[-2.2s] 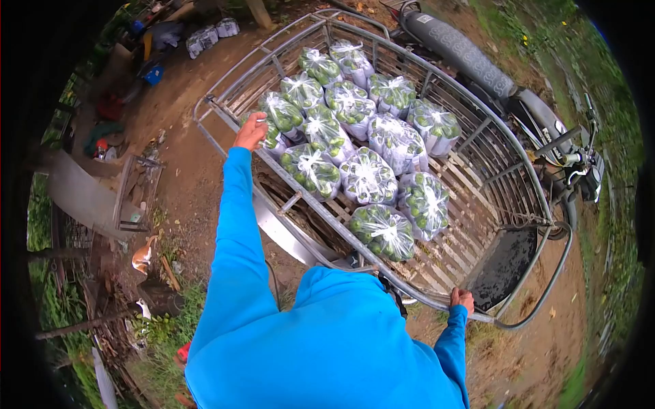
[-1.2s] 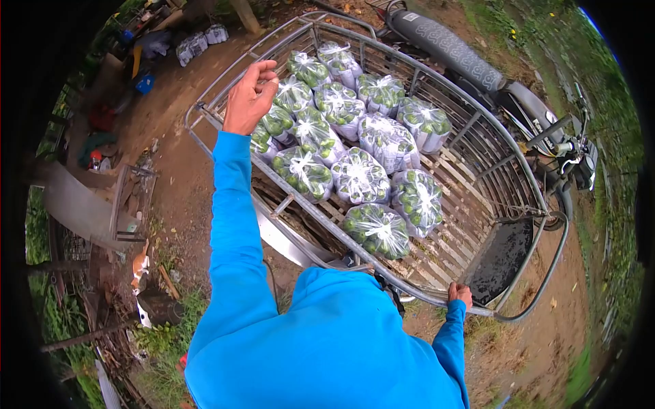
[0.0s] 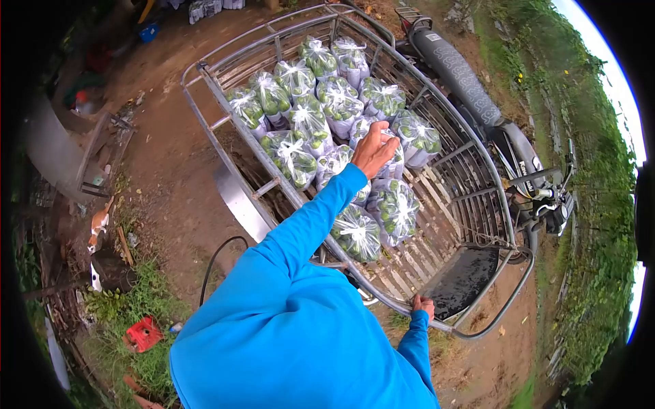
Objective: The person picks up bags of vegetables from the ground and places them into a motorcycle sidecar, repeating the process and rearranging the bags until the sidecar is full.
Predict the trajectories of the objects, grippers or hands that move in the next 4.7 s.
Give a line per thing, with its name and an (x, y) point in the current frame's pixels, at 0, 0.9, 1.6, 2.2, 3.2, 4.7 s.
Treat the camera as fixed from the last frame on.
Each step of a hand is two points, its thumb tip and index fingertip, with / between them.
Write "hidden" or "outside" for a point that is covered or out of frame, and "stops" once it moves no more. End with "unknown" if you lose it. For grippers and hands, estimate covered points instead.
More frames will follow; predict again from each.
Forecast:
left hand: (397, 140)/(386, 124) (353, 137)/(352, 111) (340, 198)/(339, 182) (438, 193)/(448, 167) (262, 307)/(261, 306) (118, 192)/(123, 194)
right hand: (418, 294)/(420, 297) (419, 293)/(421, 297) (420, 294)/(420, 299) (423, 295)/(423, 299) (402, 296)/(403, 297) (309, 193)/(320, 186)

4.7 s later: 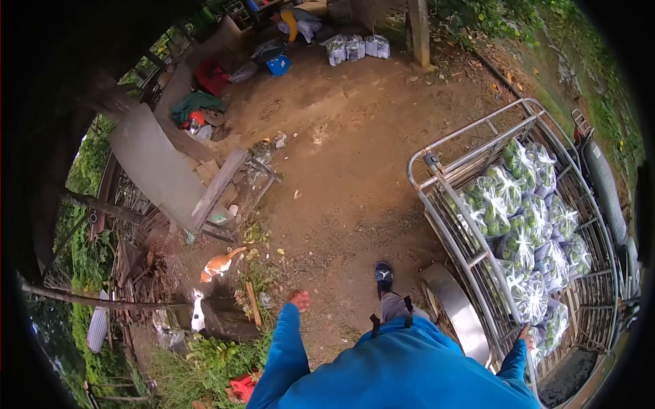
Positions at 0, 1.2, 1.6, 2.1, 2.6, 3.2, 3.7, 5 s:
clear bag of newspaper-wrapped green vegetables: (337, 52) (337, 52) (337, 52) (337, 52) (337, 52) (337, 52) (337, 52) (313, 63)
left hand: (300, 292)/(305, 292) (299, 102)/(300, 107) (314, 92)/(314, 96) (317, 69)/(318, 72) (312, 52)/(312, 54) (332, 42)/(332, 43) (336, 41)/(336, 40) (311, 49)/(308, 52)
right hand: (522, 328)/(529, 321) (422, 145)/(436, 164) (421, 127)/(433, 135) (378, 42)/(380, 50) (369, 44)/(372, 48) (355, 43)/(359, 45) stops

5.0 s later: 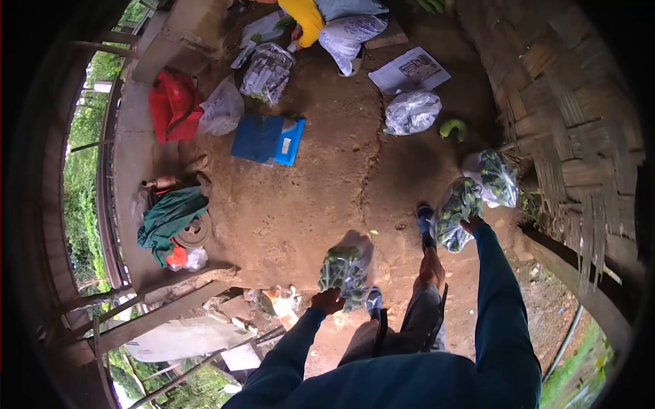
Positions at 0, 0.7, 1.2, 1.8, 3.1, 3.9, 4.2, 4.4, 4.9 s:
clear bag of newspaper-wrapped green vegetables: (345, 275) (288, 359) (324, 330) (384, 364) outside outside outside outside outside
clear bag of newspaper-wrapped green vegetables: (458, 213) (421, 382) (355, 402) (315, 406) (308, 406) outside outside outside outside
left hand: (342, 298)/(336, 292) (294, 369)/(295, 362) (310, 354)/(310, 352) (383, 388)/(381, 384) outside outside outside outside outside
right hand: (458, 220)/(466, 220) (423, 397)/(420, 396) outside outside outside outside outside outside outside

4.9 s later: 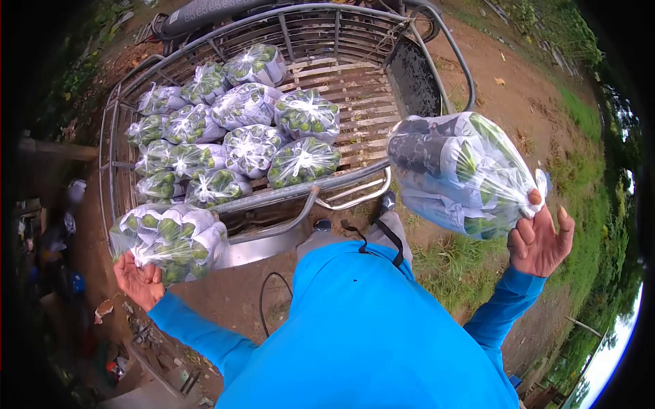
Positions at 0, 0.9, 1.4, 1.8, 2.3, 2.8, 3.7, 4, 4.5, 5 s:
clear bag of newspaper-wrapped green vegetables: (170, 241) (323, 281) (269, 258) (231, 185) (236, 50) outside outside outside (312, 1) (322, 22)
clear bag of newspaper-wrapped green vegetables: (461, 176) (378, 43) (331, 48) (315, 42) (313, 62) (320, 69) (328, 55) (331, 50) (380, 60) (373, 77)
left hand: (119, 256)/(128, 252) outside/(251, 386) (194, 391)/(195, 359) (104, 252)/(130, 223) (165, 19)/(184, 27) outside outside outside outside (309, 10)/(308, 17)
right hand: (561, 210)/(533, 190) (381, 13)/(375, 22) (332, 18)/(333, 25) (308, 20)/(308, 28) (297, 73)/(304, 75) (298, 89)/(303, 81) (308, 71)/(306, 77) (331, 56)/(325, 57) (387, 59)/(384, 66) (393, 80)/(390, 85)

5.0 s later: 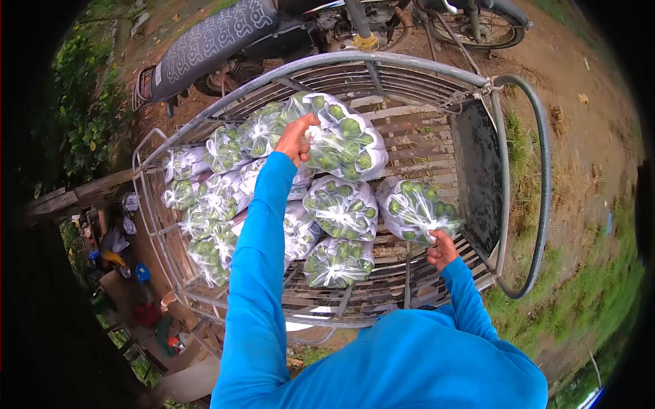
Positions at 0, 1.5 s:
clear bag of newspaper-wrapped green vegetables: (338, 138) (317, 134)
clear bag of newspaper-wrapped green vegetables: (416, 211) (371, 137)
left hand: (310, 117)/(313, 122) (314, 145)/(307, 131)
right hand: (439, 228)/(434, 231) (371, 153)/(380, 140)

